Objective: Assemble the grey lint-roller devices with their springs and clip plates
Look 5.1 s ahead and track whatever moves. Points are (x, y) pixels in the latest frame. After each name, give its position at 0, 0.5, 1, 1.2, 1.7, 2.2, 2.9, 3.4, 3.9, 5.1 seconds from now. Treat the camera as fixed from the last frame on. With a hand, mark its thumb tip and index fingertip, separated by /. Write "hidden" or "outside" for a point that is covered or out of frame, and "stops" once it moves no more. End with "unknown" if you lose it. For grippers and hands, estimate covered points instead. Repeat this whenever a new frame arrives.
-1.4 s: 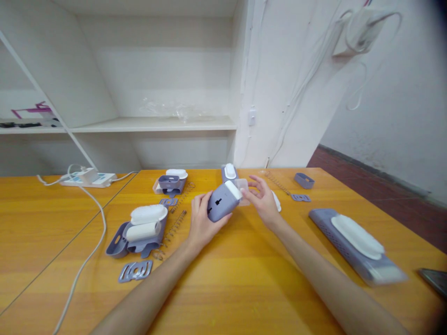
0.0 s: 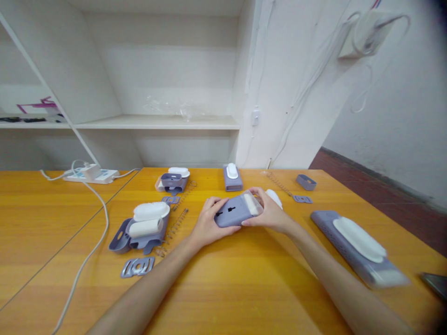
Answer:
clear plastic roller cap: (254, 203) (254, 203) (254, 204) (252, 206) (250, 207) (249, 207) hidden hidden (245, 199) hidden
white oval brush: (275, 197) (275, 197) (275, 197) (275, 197) (275, 197) (275, 197) (275, 197) (275, 197) (275, 197) (239, 206)
left hand: (237, 228)/(232, 199) (239, 229)/(232, 199) (238, 229)/(232, 200) (237, 229)/(231, 200) (237, 232)/(232, 201) (237, 233)/(233, 205) (237, 230)/(233, 207) (236, 228)/(231, 207) (236, 227)/(236, 204) (231, 222)/(222, 195)
right hand: (245, 224)/(246, 193) (249, 225)/(245, 190) (249, 225)/(245, 194) (246, 226)/(243, 193) (248, 204)/(244, 199) (247, 208)/(244, 196) (248, 206)/(245, 198) (249, 207)/(244, 198) (254, 205)/(250, 197) (243, 215)/(237, 204)

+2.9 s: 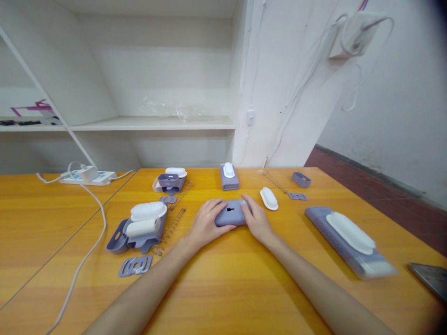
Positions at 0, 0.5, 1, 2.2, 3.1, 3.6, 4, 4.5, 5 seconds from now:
clear plastic roller cap: hidden hidden (240, 197) hidden hidden hidden hidden hidden (252, 205)
white oval brush: (269, 198) (269, 198) (269, 198) (233, 203) (231, 202) (228, 203) (227, 203) (231, 203) (233, 202)
left hand: (233, 228)/(229, 205) (232, 226)/(227, 205) (232, 224)/(231, 202) (227, 219)/(218, 193) (227, 219)/(218, 194) (226, 219)/(225, 195) stops
right hand: (243, 204)/(241, 196) (244, 205)/(240, 197) (249, 203)/(245, 195) (239, 213)/(232, 202) (239, 210)/(233, 201) (233, 213)/(227, 200) (234, 211)/(227, 199) (233, 219)/(231, 201) (238, 282)/(239, 267)

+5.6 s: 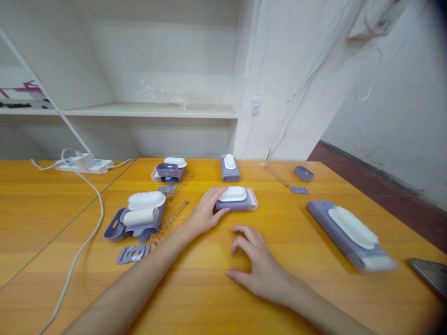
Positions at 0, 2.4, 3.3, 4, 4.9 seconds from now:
right hand: (234, 272)/(236, 256) (152, 246)/(164, 246) (245, 193)/(243, 186) (231, 211)/(235, 187) (231, 213)/(234, 190)

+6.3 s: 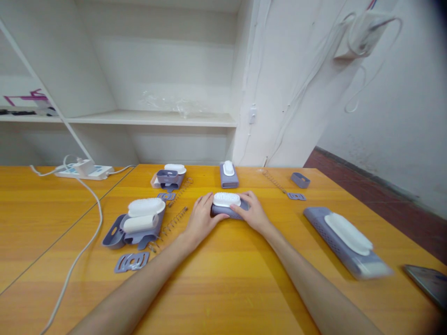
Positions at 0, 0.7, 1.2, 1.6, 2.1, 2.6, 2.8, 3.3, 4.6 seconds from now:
left hand: (227, 215)/(218, 195) (226, 214)/(220, 197) (224, 215)/(218, 200) (224, 215)/(219, 202) (226, 213)/(218, 194) (218, 208)/(216, 195) stops
right hand: (232, 206)/(234, 196) (230, 207)/(235, 194) (227, 218)/(232, 197) (228, 213)/(233, 193) (237, 199)/(239, 188) (240, 198)/(241, 189) (241, 198)/(242, 189) (241, 196)/(247, 188) (256, 190)/(256, 185)

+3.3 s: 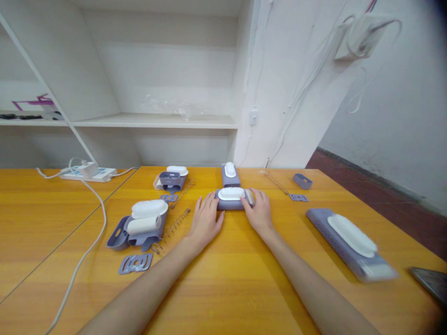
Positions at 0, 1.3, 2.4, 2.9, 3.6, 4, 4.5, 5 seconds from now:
grey clip plate: (299, 197) (299, 197) hidden (303, 198) (304, 198) (303, 198) (274, 214) (241, 232)
metal coil spring: (277, 183) (277, 183) (272, 186) (266, 190) (269, 187) (269, 187) (263, 185) (260, 180)
right hand: (243, 198)/(249, 189) (258, 191)/(258, 186) (277, 192)/(279, 190) (274, 197)/(277, 197) (276, 196)/(281, 196) (276, 196)/(281, 196) (271, 194)/(276, 194) (262, 189)/(263, 192)

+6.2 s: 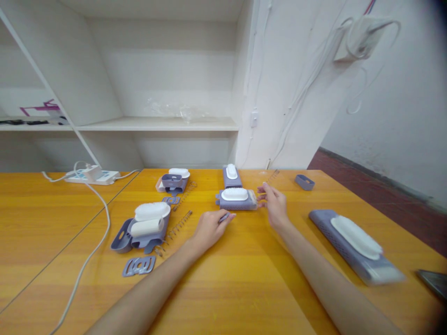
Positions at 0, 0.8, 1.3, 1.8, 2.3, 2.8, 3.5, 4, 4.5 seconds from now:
grey clip plate: (224, 218) (221, 209) (224, 211) stops
metal coil spring: (267, 185) (249, 202) (251, 204) (249, 208) (251, 208) (252, 209) (246, 212) (245, 213) (237, 215)
left hand: (233, 216)/(228, 224) (226, 210)/(226, 199) (226, 210)/(229, 204) (227, 211)/(228, 205) (226, 208)/(223, 205) (229, 214)/(224, 204) (227, 212)/(224, 204) (227, 213)/(227, 203) (230, 212)/(227, 202)
right hand: (265, 184)/(259, 189) (245, 200)/(243, 202) (243, 200)/(243, 206) (241, 203)/(237, 207) (241, 203)/(240, 205) (241, 203)/(238, 205) (229, 215)/(228, 207) stops

